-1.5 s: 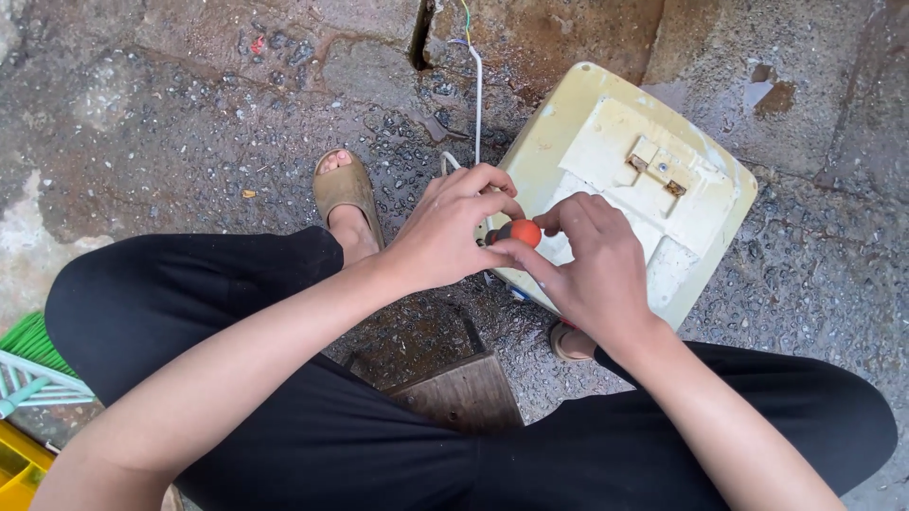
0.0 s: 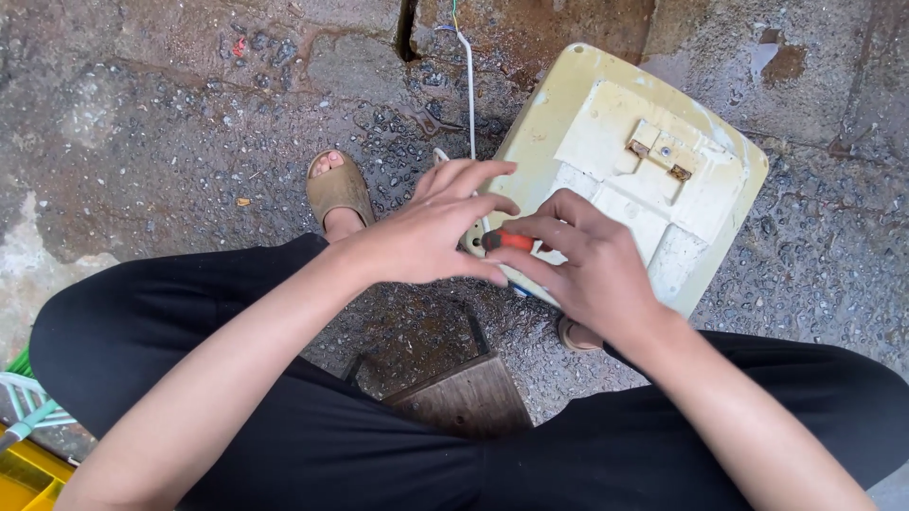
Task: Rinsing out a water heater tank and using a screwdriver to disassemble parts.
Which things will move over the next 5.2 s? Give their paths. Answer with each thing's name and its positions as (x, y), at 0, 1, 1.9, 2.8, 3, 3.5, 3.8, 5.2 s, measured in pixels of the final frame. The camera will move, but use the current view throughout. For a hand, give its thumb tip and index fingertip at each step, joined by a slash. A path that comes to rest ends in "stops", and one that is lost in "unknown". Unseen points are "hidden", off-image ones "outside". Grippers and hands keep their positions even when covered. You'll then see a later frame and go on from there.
orange and grey screwdriver: (508, 241) (503, 243) (500, 248) (498, 247) (491, 244) (474, 279) hidden hidden
left hand: (505, 283)/(511, 221) (487, 259)/(515, 233) (484, 263)/(496, 236) (492, 269)/(517, 239) (459, 244)/(515, 189) (452, 133)/(457, 86) (448, 123)/(452, 72) (448, 93)/(449, 64)
right hand: (499, 257)/(509, 235) (519, 261)/(499, 237) (503, 284)/(492, 237) (513, 263)/(500, 237) (496, 258)/(491, 234) (477, 295)/(478, 273) (490, 266)/(485, 253) unknown

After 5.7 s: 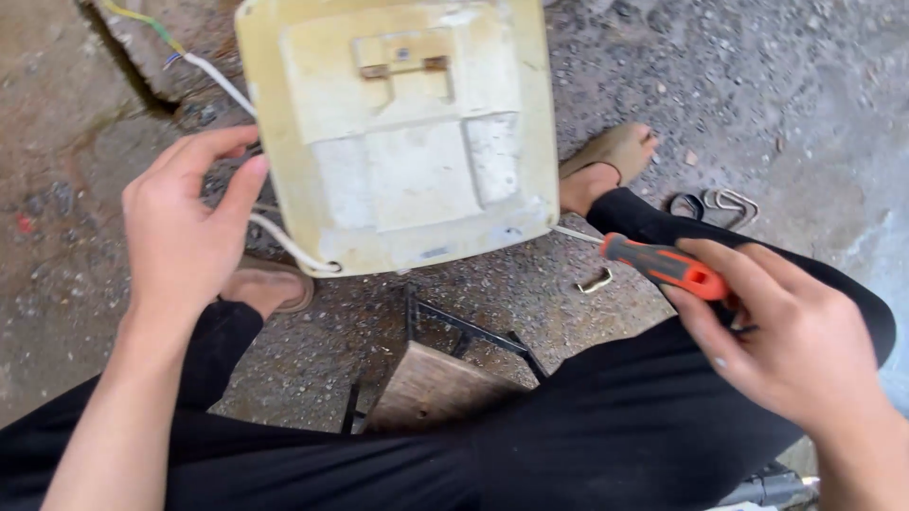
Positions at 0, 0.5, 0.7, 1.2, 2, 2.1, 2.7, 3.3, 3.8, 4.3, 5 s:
orange and grey screwdriver: (650, 260) (673, 245) (660, 246) (632, 241) (600, 213) (596, 212) (596, 237) (580, 206) (581, 253) (607, 279) (593, 241)
left hand: (255, 160)/(258, 136) (433, 203)/(430, 183) (516, 225)/(513, 200) (521, 226)/(520, 207) (588, 226)/(589, 212) (588, 232)/(580, 209) (570, 240)/(570, 234) (566, 218)/(571, 196) (538, 257)/(583, 255) (569, 268)/(602, 256) (580, 266)/(606, 225)
right hand: (679, 292)/(685, 243) (685, 276)/(688, 224) (670, 275)/(674, 228) (636, 261)/(636, 225) (581, 231)/(638, 226) (606, 244)/(633, 185) (630, 249)/(600, 226) (615, 217)/(591, 187) (586, 271)/(596, 236) (637, 290)/(619, 256) (622, 254)/(624, 234)

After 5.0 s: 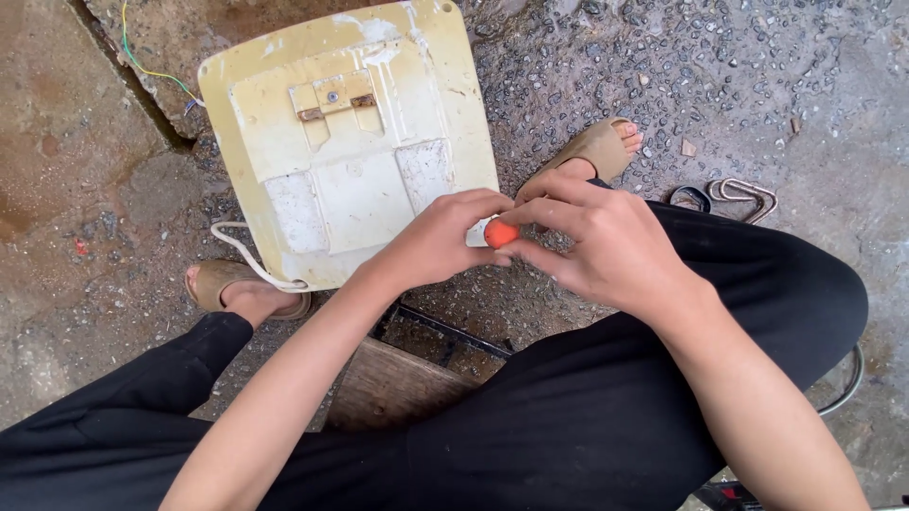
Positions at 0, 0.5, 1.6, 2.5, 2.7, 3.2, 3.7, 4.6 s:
orange and grey screwdriver: (498, 233) (512, 235) (482, 238) (513, 266) (505, 262) (528, 257) (510, 259) (509, 277)
left hand: (501, 257)/(524, 215) (505, 253)/(518, 225) (471, 246)/(496, 219) (493, 258)/(522, 249) (511, 274)/(529, 227) (523, 277)/(540, 237) (513, 269)/(537, 235) (511, 281)/(522, 256)
right hand: (508, 245)/(510, 226) (512, 255)/(523, 229) (540, 175)/(537, 130) (535, 289)/(492, 265) (514, 282)/(493, 254) (524, 281)/(525, 246) (511, 274)/(504, 256) (507, 309)/(500, 271)

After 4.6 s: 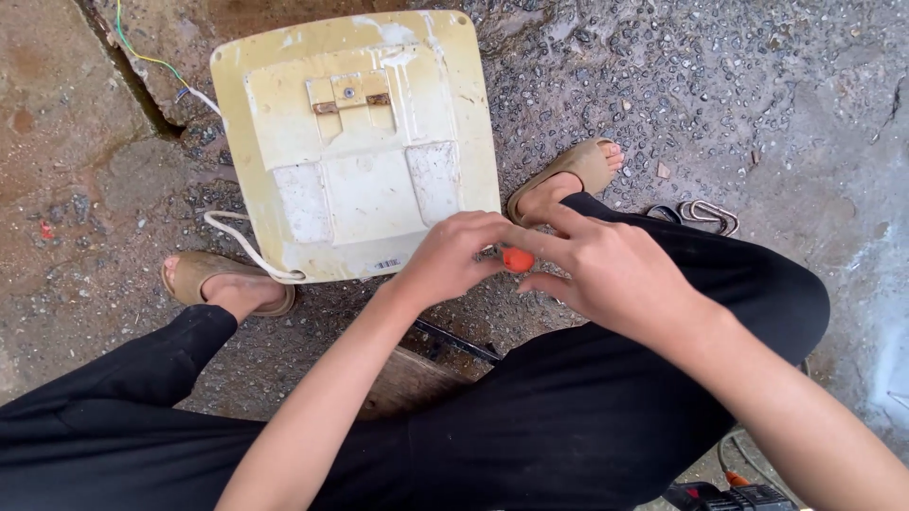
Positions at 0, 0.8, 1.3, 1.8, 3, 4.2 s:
orange and grey screwdriver: (517, 258) (507, 245) (510, 245) (506, 253) (532, 240) (517, 252)
left hand: (514, 265)/(527, 242) (502, 256)/(527, 208) (496, 254)/(520, 236) (502, 258)/(521, 238) (392, 249)/(393, 214) (514, 269)/(524, 244)
right hand: (517, 284)/(514, 248) (513, 256)/(512, 241) (537, 266)/(516, 256) (522, 273)/(517, 264) (511, 253)/(574, 264) (523, 271)/(525, 252)

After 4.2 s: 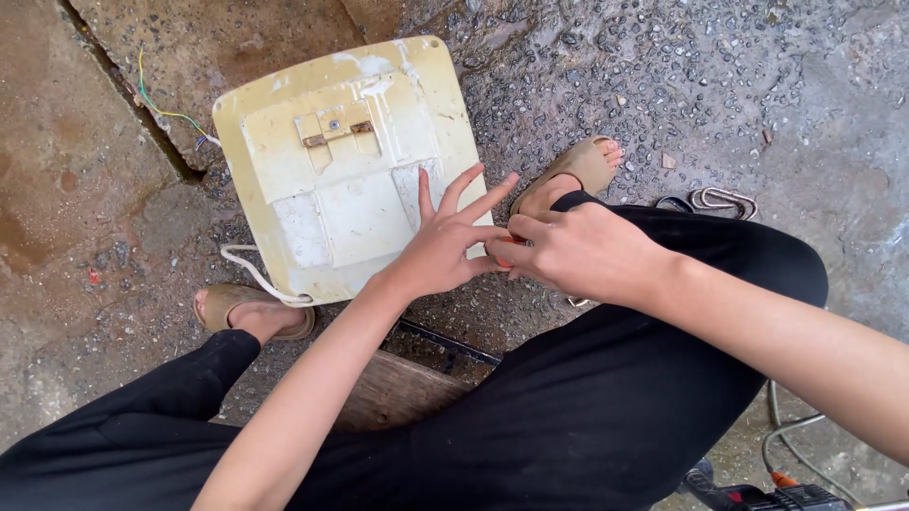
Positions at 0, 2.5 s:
left hand: (508, 271)/(517, 244) (573, 188)/(602, 138)
right hand: (511, 270)/(512, 251) (652, 286)/(645, 286)

